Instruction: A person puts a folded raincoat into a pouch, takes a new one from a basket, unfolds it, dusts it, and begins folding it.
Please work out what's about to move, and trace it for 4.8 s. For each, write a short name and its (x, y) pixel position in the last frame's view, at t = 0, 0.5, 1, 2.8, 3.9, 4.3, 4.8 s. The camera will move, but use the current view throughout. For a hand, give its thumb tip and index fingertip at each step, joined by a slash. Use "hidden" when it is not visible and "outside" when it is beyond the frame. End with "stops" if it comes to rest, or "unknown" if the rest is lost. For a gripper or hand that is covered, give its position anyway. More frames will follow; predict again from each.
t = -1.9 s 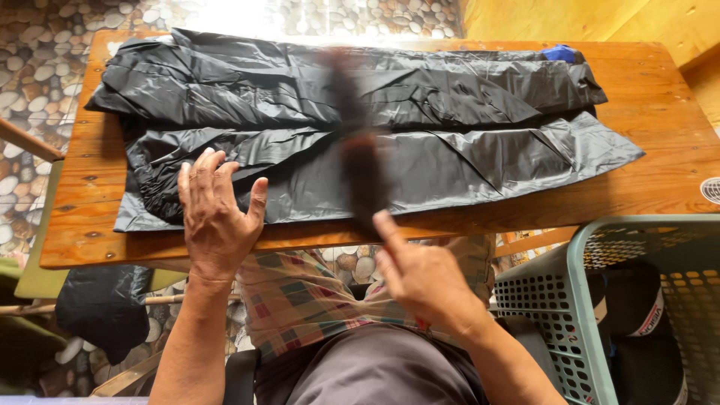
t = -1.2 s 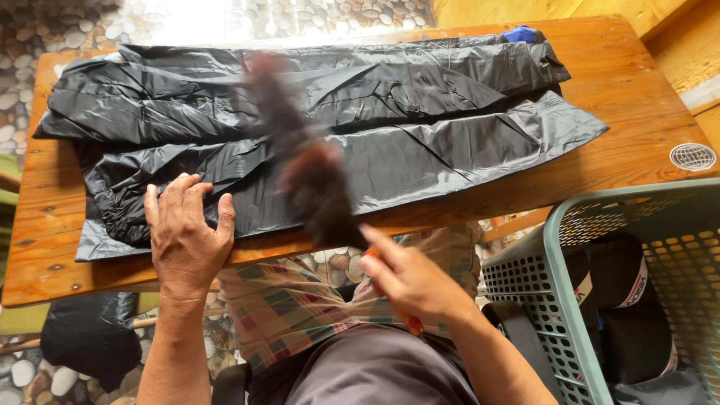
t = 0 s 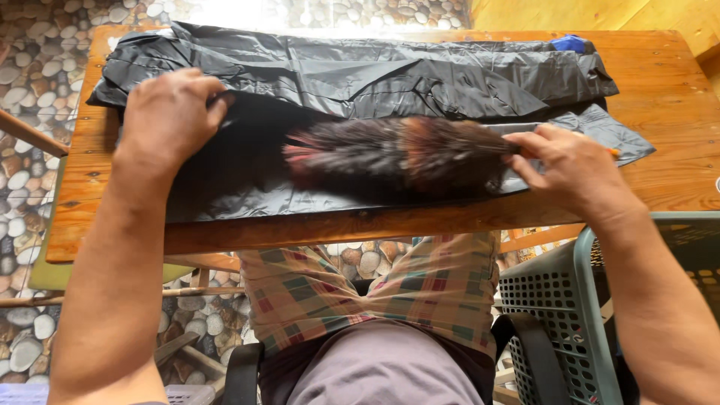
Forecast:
feather duster with orange handle: (433, 154) (295, 158) (366, 149) outside (352, 100) (381, 107) (385, 145)
left hand: (231, 108)/(222, 96) (250, 41)/(225, 46) (322, 139)/(324, 95) (311, 86)/(324, 91) (215, 120)/(189, 94) (171, 83)/(157, 69) (168, 84)/(156, 75)
right hand: (512, 169)/(506, 144) (390, 171)/(376, 156) (443, 180)/(427, 159) outside (407, 177)/(402, 145) (411, 226)/(409, 179) (413, 254)/(406, 208)

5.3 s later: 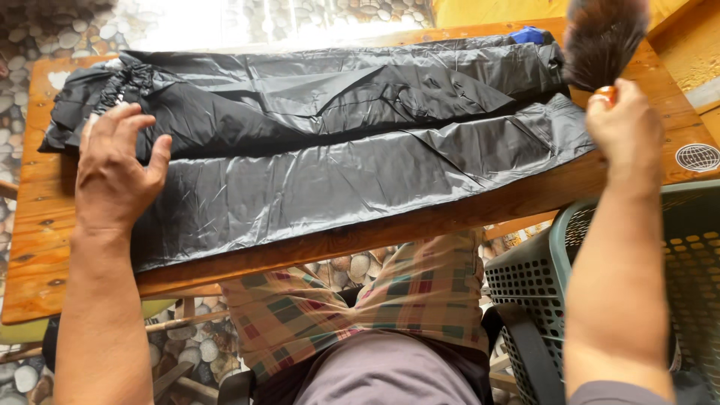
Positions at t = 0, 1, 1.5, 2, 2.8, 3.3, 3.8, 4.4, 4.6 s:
feather duster with orange handle: (603, 45) (617, 56) (588, 74) (588, 74) (588, 74) (574, 82) (562, 88) (278, 146) (232, 207)
left hand: (165, 146)/(150, 128) (179, 139)/(156, 109) (241, 105)/(210, 98) (212, 167)/(175, 160) (252, 264)/(214, 190) (220, 253)/(195, 210) (216, 248)/(188, 219) (197, 235)/(180, 222) (178, 233)/(172, 233)
right hand: (602, 101)/(618, 88) (610, 132)/(569, 111) (421, 100)/(424, 66) (453, 119)/(446, 110) (460, 193)/(443, 169) unknown

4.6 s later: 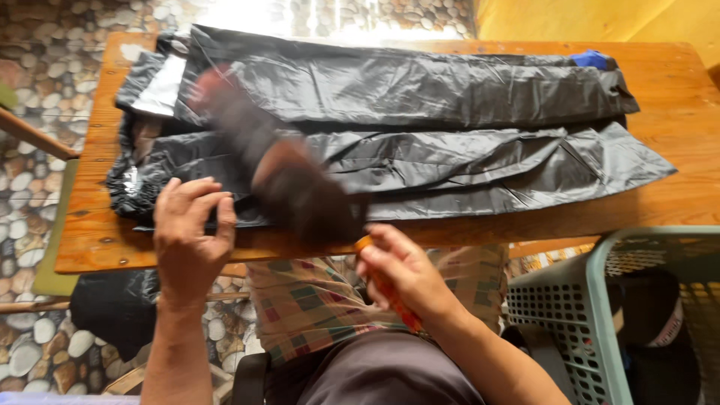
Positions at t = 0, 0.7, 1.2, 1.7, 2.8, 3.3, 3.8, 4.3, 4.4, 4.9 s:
feather duster with orange handle: (295, 189) (377, 174) (289, 199) (365, 148) (465, 135) (649, 107) (660, 92) stops
right hand: (374, 256)/(366, 233) (384, 261)/(378, 265) (363, 271)/(350, 256) (362, 249)/(350, 229) (484, 223)/(484, 182) (643, 171)/(655, 157) (663, 133)/(677, 116) (477, 88)/(474, 56) (461, 90)/(459, 60) (457, 85)/(458, 76)

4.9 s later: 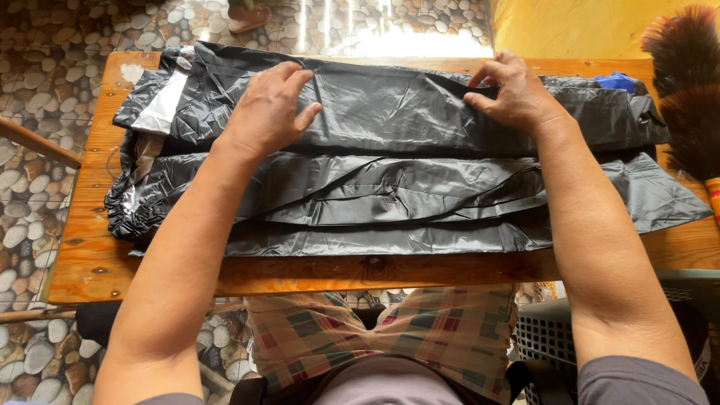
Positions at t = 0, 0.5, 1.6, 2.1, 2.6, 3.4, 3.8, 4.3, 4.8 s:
feather duster with orange handle: (695, 124) (695, 124) (695, 124) (695, 124) (695, 124) (540, 168) (467, 189) (229, 259) (316, 207)
left hand: (321, 116)/(313, 83) (323, 88)/(331, 52) (310, 234)/(314, 177) (282, 258)/(263, 189) (231, 234)/(249, 196) (245, 258)/(233, 215) (250, 254)/(233, 214) (249, 263)/(228, 216) (250, 255)/(232, 215)
right hand: (470, 105)/(472, 96) (476, 94)/(475, 83) (511, 228)/(510, 179) (500, 255)/(505, 190) (546, 225)/(549, 182) outside/(716, 177) (486, 277)/(484, 236) (326, 320)/(306, 269) (392, 300)/(382, 259)

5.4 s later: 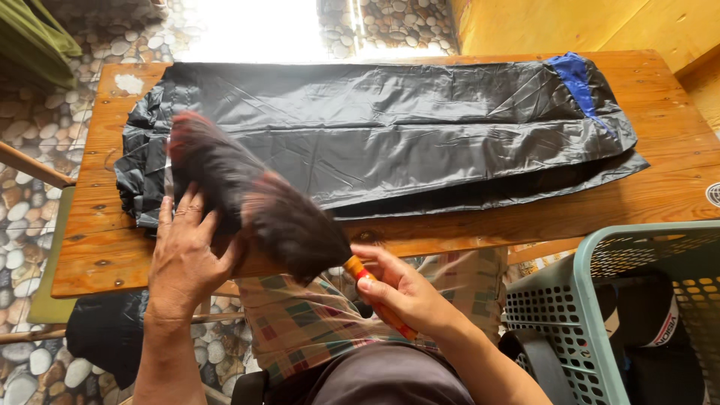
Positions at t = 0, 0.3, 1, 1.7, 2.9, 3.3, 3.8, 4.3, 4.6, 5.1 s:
dark gray raincoat: (380, 137) (380, 137) (380, 137) (380, 137) (380, 137) (380, 137) (361, 137) (377, 157) (387, 159) (378, 156)
feather duster with orange handle: (283, 219) (353, 181) (414, 166) (344, 186) (646, 98) (599, 76) stops
left hand: (247, 239)/(228, 205) (247, 239)/(231, 202) (246, 238)/(229, 203) (246, 239)/(228, 204) (252, 243)/(229, 201) (244, 231)/(227, 203) (231, 220)/(237, 212) (202, 164)/(199, 158) (193, 91)/(163, 84) (231, 92)/(201, 61)
right hand: (368, 284)/(353, 253) (357, 264)/(361, 231) (409, 244)/(411, 219) (366, 266)/(366, 236) (637, 159)/(639, 138) (665, 145)/(664, 115) (596, 170)/(569, 145) (623, 129)/(618, 114) (597, 93)/(605, 79) (547, 87)/(559, 70)

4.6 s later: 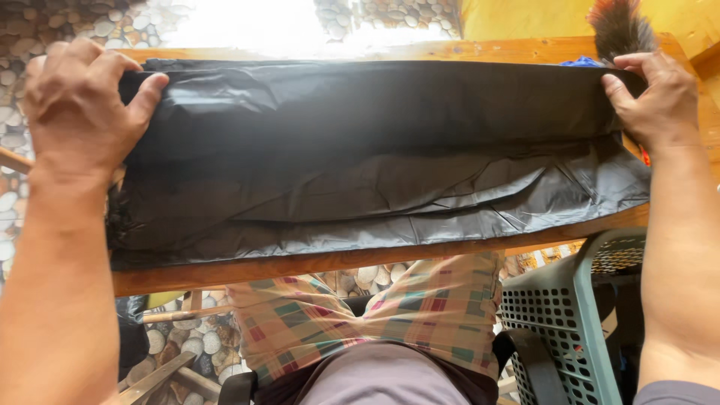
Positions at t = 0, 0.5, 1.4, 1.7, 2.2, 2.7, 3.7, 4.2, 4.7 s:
feather duster with orange handle: (624, 47) (624, 47) (624, 47) (624, 47) (624, 47) (624, 47) (624, 47) (606, 86) (595, 110)
left hand: (162, 83)/(127, 74) (206, 82)/(172, 47) (236, 113)/(215, 84) (230, 130)/(213, 91) (270, 248)/(284, 196) (202, 168)/(193, 142) (142, 103)/(120, 68) (168, 117)/(143, 92) (159, 116)/(145, 97)
right hand: (607, 82)/(616, 67) (552, 75)/(565, 56) (518, 96)/(534, 73) (536, 112)/(548, 78) (487, 202)/(463, 172) (491, 132)/(492, 112) (528, 107)/(540, 86) unknown

